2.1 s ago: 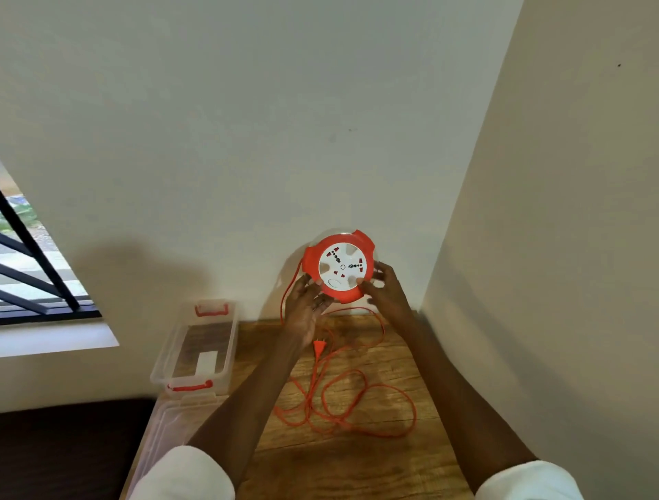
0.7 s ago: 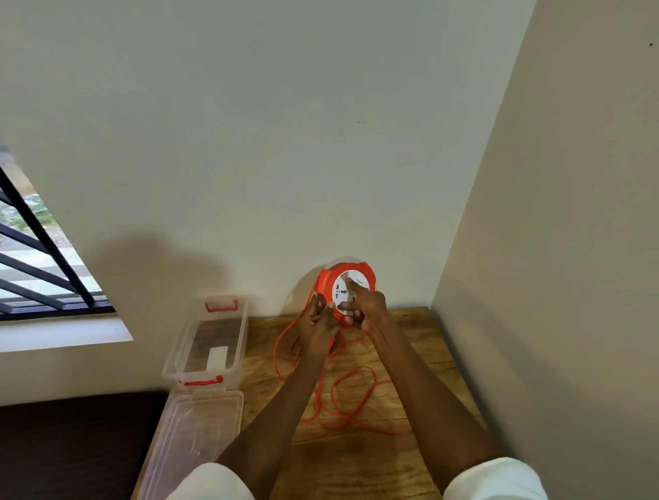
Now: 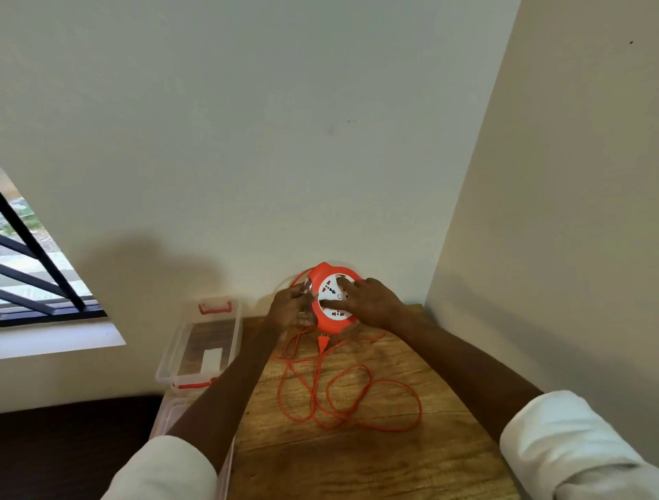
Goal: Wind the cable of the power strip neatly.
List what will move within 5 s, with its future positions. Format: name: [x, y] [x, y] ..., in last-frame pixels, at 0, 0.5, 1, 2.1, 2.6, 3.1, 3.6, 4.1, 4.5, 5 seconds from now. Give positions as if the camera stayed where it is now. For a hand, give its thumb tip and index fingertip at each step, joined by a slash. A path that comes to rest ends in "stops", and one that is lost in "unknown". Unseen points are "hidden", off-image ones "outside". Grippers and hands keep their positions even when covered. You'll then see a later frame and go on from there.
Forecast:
orange and white power strip reel with cable: [336, 297] [344, 294] [342, 288] [354, 299] [355, 305] [339, 303] [348, 306] [359, 309] [346, 307] [349, 319]
left hand: [317, 293]/[318, 288] [324, 295]/[320, 288] [324, 293]/[321, 289] [336, 298]/[336, 293] unknown
right hand: [353, 312]/[323, 298] [331, 295]/[348, 274] [355, 285]/[359, 293] [341, 296]/[362, 281] [358, 302]/[361, 311] [336, 326]/[333, 296] [348, 320]/[337, 293] [357, 294]/[360, 313] [356, 305]/[360, 291] [369, 343]/[343, 316]

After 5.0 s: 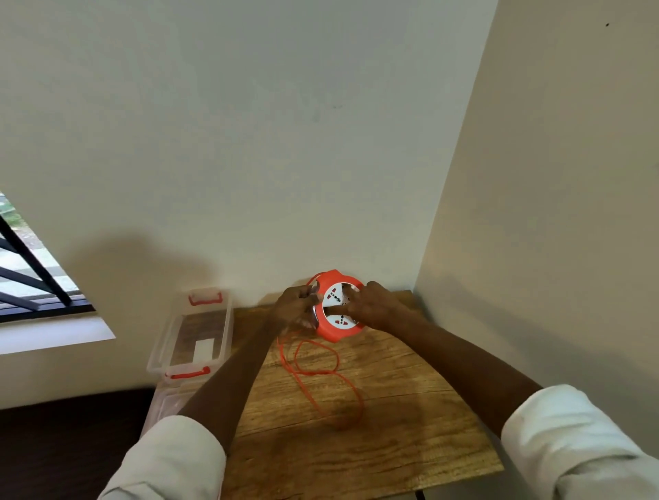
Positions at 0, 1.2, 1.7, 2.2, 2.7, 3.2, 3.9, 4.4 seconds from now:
orange and white power strip reel with cable: [339, 305] [336, 293] [345, 307] [351, 295] [338, 288] [343, 306] [348, 301] [331, 289]
left hand: [323, 296]/[322, 294] [315, 284]/[315, 287] [330, 294]/[326, 295] [340, 311]/[332, 301] [318, 281]/[315, 284] [326, 294]/[325, 296] [335, 313]/[324, 298] [316, 277]/[315, 282]
right hand: [359, 327]/[333, 302] [342, 305]/[340, 281] [356, 319]/[331, 302] [351, 280]/[353, 298] [357, 290]/[357, 285] [354, 321]/[328, 305] [346, 286]/[348, 304] [347, 298]/[335, 280]

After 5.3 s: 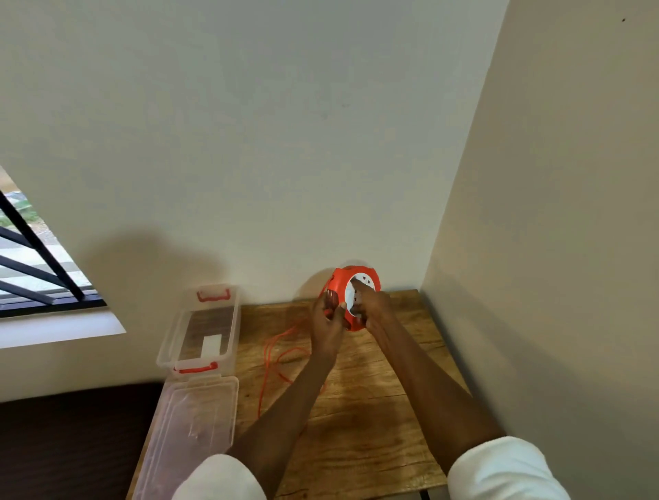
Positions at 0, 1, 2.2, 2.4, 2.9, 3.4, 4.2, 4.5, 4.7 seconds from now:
orange and white power strip reel with cable: [354, 296] [340, 308] [339, 299] [342, 301] [353, 313] [359, 326] [327, 352] [321, 351] [312, 349]
left hand: [345, 300]/[334, 291] [323, 293]/[324, 297] [320, 303]/[321, 300] [318, 302]/[321, 302] [283, 327]/[278, 324] [288, 312]/[293, 321] [315, 319]/[318, 319] [317, 327]/[313, 328] [313, 329]/[309, 325]
right hand: [350, 277]/[359, 294] [353, 320]/[326, 304] [357, 292]/[367, 289] [354, 290]/[361, 292] [363, 299]/[365, 295] [367, 313]/[374, 306] [339, 347]/[341, 330] [334, 340]/[333, 330] [321, 320]/[320, 320]

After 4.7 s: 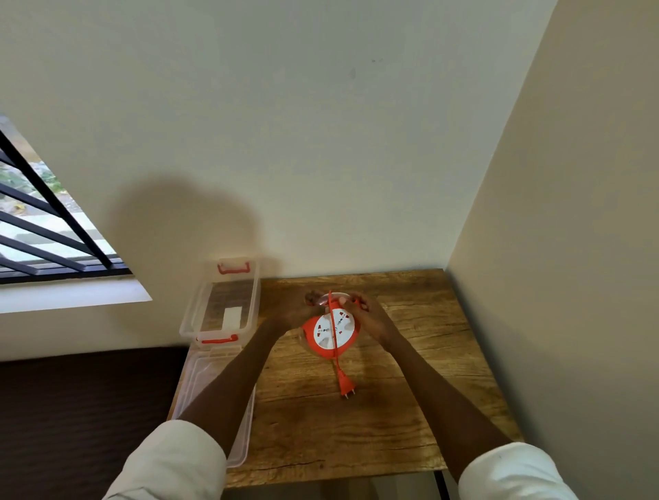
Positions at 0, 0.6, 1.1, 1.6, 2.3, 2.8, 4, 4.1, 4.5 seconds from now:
orange and white power strip reel with cable: [332, 327] [314, 327] [299, 270] [310, 282] [337, 289] [367, 249] [372, 257] [372, 256] [370, 262]
left hand: [333, 308]/[329, 303] [310, 307]/[307, 307] [290, 274]/[284, 271] [299, 286]/[293, 283] [303, 273]/[302, 268] [349, 263]/[348, 259] [353, 254]/[352, 251] [354, 259]/[356, 256] [356, 269]/[353, 262]
right hand: [341, 299]/[340, 298] [358, 291]/[352, 298] [401, 315]/[397, 314] [382, 316]/[374, 316] [345, 276]/[348, 265] [388, 230]/[388, 240] [364, 263]/[368, 237] [361, 257]/[376, 234] [371, 248]/[378, 261]

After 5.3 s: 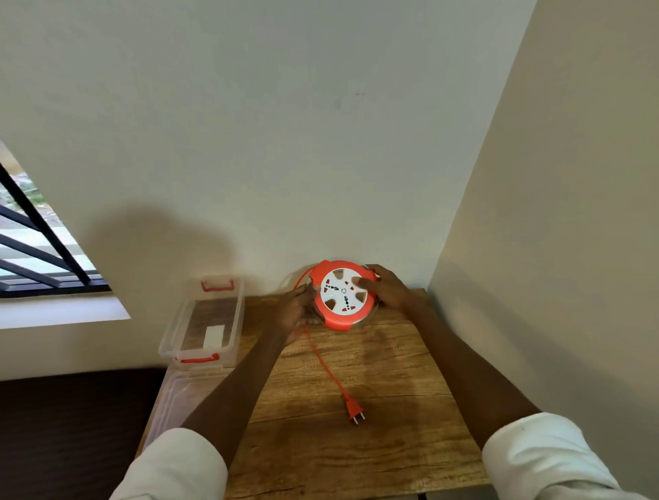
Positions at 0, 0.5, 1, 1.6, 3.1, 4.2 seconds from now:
orange and white power strip reel with cable: [343, 294] [358, 285] [363, 277] [373, 257] [353, 345] [354, 347]
left hand: [318, 286]/[325, 289] [298, 316]/[296, 317] [313, 336]/[314, 327] [330, 318]/[333, 316] [285, 360]/[289, 357] [268, 362]/[277, 359]
right hand: [352, 280]/[359, 270] [367, 266]/[373, 253] [376, 263]/[379, 260] [388, 249]/[389, 248] [360, 335]/[363, 335] [289, 330]/[283, 331]

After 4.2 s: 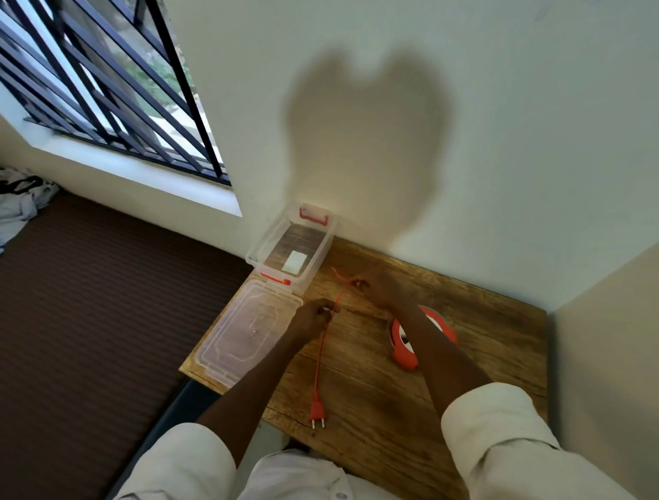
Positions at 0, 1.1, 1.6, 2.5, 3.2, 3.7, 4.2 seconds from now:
left hand: [328, 310]/[338, 312] [331, 294]/[331, 297] [332, 307]/[331, 308] [334, 312]/[335, 312] [327, 297]/[329, 305] [393, 339]/[397, 339] [395, 346]/[399, 349]
right hand: [362, 287]/[357, 285] [392, 271]/[381, 265] [400, 290]/[396, 289] [367, 303]/[365, 308] [451, 342]/[442, 337] [458, 400]/[453, 413] [448, 351]/[447, 338]

